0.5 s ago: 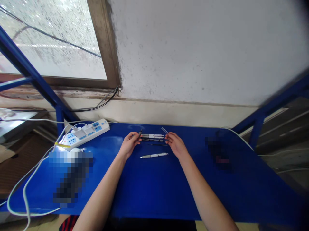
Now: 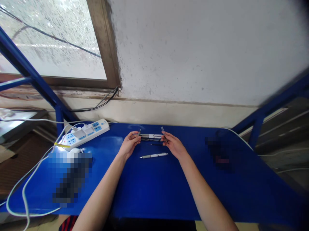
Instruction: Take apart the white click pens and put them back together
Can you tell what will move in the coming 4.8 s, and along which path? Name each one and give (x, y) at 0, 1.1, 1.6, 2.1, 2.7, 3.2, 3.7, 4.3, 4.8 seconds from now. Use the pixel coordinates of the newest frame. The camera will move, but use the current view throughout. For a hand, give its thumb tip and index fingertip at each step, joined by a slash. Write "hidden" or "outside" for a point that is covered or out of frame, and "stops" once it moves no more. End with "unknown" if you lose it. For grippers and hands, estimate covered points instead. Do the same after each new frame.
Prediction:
black pen grip section: (140, 133) (139, 134) (139, 136) (140, 135) (141, 135) (144, 136) (145, 136) (145, 139) (147, 138)
clear pen barrel: (163, 132) (168, 133) (167, 138) hidden hidden hidden hidden hidden hidden
thin ink refill: (155, 144) (155, 144) (155, 144) (155, 144) (155, 137) stops
left hand: (142, 137)/(138, 133) (139, 133)/(141, 133) (138, 132)/(140, 133) (140, 134)/(140, 135) (141, 134)/(140, 134) (142, 136)/(142, 134) (143, 136)/(142, 134) (143, 135)/(145, 144) (146, 139)/(145, 137)
right hand: (165, 136)/(163, 133) (168, 134)/(168, 134) (168, 138)/(168, 139) (159, 144)/(158, 145) (159, 140)/(158, 142) (158, 141)/(158, 143) (158, 140)/(158, 141) (163, 135)/(158, 138) (163, 137)/(160, 134)

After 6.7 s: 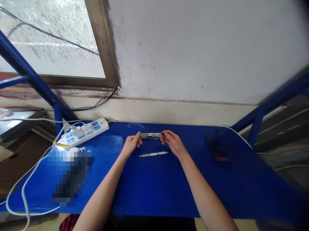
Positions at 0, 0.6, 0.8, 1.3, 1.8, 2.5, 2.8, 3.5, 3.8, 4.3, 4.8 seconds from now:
black pen grip section: (144, 136) (146, 136) (147, 136) (146, 136) (147, 136) (149, 136) (149, 136) (150, 136) (149, 136) (149, 142) (149, 143)
clear pen barrel: (158, 135) (158, 136) (158, 136) (158, 136) (158, 136) (161, 134) (161, 135) (162, 134) (161, 134) (159, 144) (159, 143)
left hand: (141, 132)/(142, 144) (144, 136)/(144, 137) (141, 132)/(143, 136) (143, 134)/(144, 141) (144, 135)/(144, 141) (145, 138)/(145, 136) (145, 137)/(145, 134) (146, 139)/(146, 136) (145, 138)/(146, 135) (146, 142)/(147, 142) (145, 144)/(146, 143)
right hand: (165, 134)/(162, 133) (163, 134)/(163, 142) (164, 133)/(164, 141) (164, 133)/(164, 140) (164, 133)/(164, 141) (169, 130)/(160, 131) (169, 131)/(163, 133) (171, 129)/(162, 131) (169, 130)/(160, 132) (164, 135)/(163, 140) (167, 134)/(166, 141)

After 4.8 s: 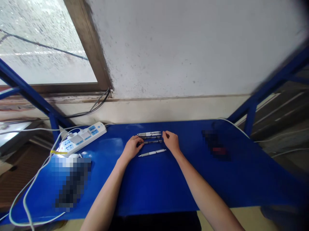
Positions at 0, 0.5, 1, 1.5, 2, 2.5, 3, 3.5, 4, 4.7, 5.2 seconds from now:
white pen's grey grip section: (144, 155) (144, 155) (149, 152) (148, 151) (148, 145) (145, 147) (145, 146) (145, 145) (145, 145) (142, 142) (141, 143)
white click pen barrel: (157, 151) (157, 151) (159, 151) (159, 151) (157, 144) (155, 145) (157, 143) (158, 143) (158, 143) (160, 138) (165, 135)
left hand: (143, 144)/(144, 143) (142, 143)/(143, 142) (150, 150)/(146, 151) (147, 152)/(148, 152) (148, 145)/(148, 146) (145, 147)/(145, 146) (143, 144)/(143, 151) (145, 146)/(145, 145) (145, 147)/(146, 146) (138, 140)/(139, 147) (139, 142)/(139, 143)
right hand: (164, 132)/(164, 139) (164, 132)/(167, 139) (164, 132)/(164, 139) (165, 135)/(164, 139) (159, 141)/(159, 147) (160, 139)/(158, 143) (163, 138)/(160, 141) (163, 137)/(161, 141) (164, 136)/(161, 141) (167, 136)/(165, 135) (171, 133)/(170, 135)

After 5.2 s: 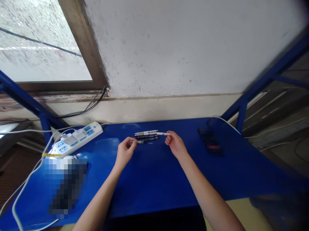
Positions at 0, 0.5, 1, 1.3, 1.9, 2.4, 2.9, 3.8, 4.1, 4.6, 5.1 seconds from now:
white pen's grey grip section: (140, 142) (138, 142) (136, 138) (136, 138) (135, 137) (136, 138) (135, 136) (135, 137) (135, 136) (136, 138) (137, 138)
white click pen barrel: (163, 133) (162, 137) (160, 135) (159, 134) (156, 137) (154, 140) (156, 139) (155, 139) (160, 136) (170, 134) (169, 136)
thin ink refill: (149, 142) (161, 139) stops
right hand: (169, 132)/(168, 133) (166, 134)/(166, 135) (163, 135)/(160, 134) (161, 138)/(158, 135) (156, 141)/(155, 137) (156, 140)/(152, 139) (157, 140)/(153, 137) (156, 140)/(153, 137) (159, 137)/(156, 135) (171, 136)/(169, 134) (171, 138)/(169, 135)

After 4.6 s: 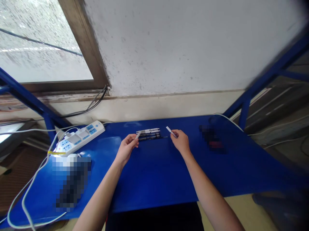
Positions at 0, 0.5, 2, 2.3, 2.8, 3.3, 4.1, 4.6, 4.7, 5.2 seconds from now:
white pen's grey grip section: (138, 136) (138, 136) (140, 136) (141, 137) (143, 142) (144, 143) (139, 136) (140, 137) (141, 137) (142, 139)
white click pen barrel: (171, 132) (170, 134) (170, 135) (170, 135) (170, 135) (170, 135) (169, 133) (159, 135) stops
thin ink refill: (162, 137) (162, 137) (153, 137) (152, 136) (152, 139) (151, 142) (145, 129) (148, 135) (148, 135) (148, 137)
left hand: (139, 138)/(138, 137) (137, 136)/(141, 140) (139, 138)/(139, 137) (140, 139)/(141, 138) (139, 138)/(141, 148) (145, 145)/(145, 142) (139, 138)/(140, 138) (139, 138)/(140, 138) (139, 139)/(140, 138) (139, 138)/(140, 143)
right hand: (172, 134)/(170, 132) (172, 136)/(170, 133) (158, 138)/(158, 141) (157, 140)/(158, 142) (162, 136)/(158, 136) (155, 140)/(150, 139) (170, 134)/(170, 135) (162, 134)/(160, 138) (162, 135)/(160, 138) (163, 134)/(161, 134)

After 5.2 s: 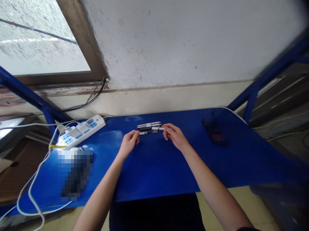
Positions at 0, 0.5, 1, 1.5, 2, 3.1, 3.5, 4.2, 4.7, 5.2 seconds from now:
right hand: (165, 127)/(162, 128) (168, 125)/(166, 126) (163, 129)/(158, 129) (162, 131)/(156, 131) (163, 129)/(158, 130) (164, 128)/(159, 129) (164, 128)/(158, 129) (168, 125)/(161, 127) stops

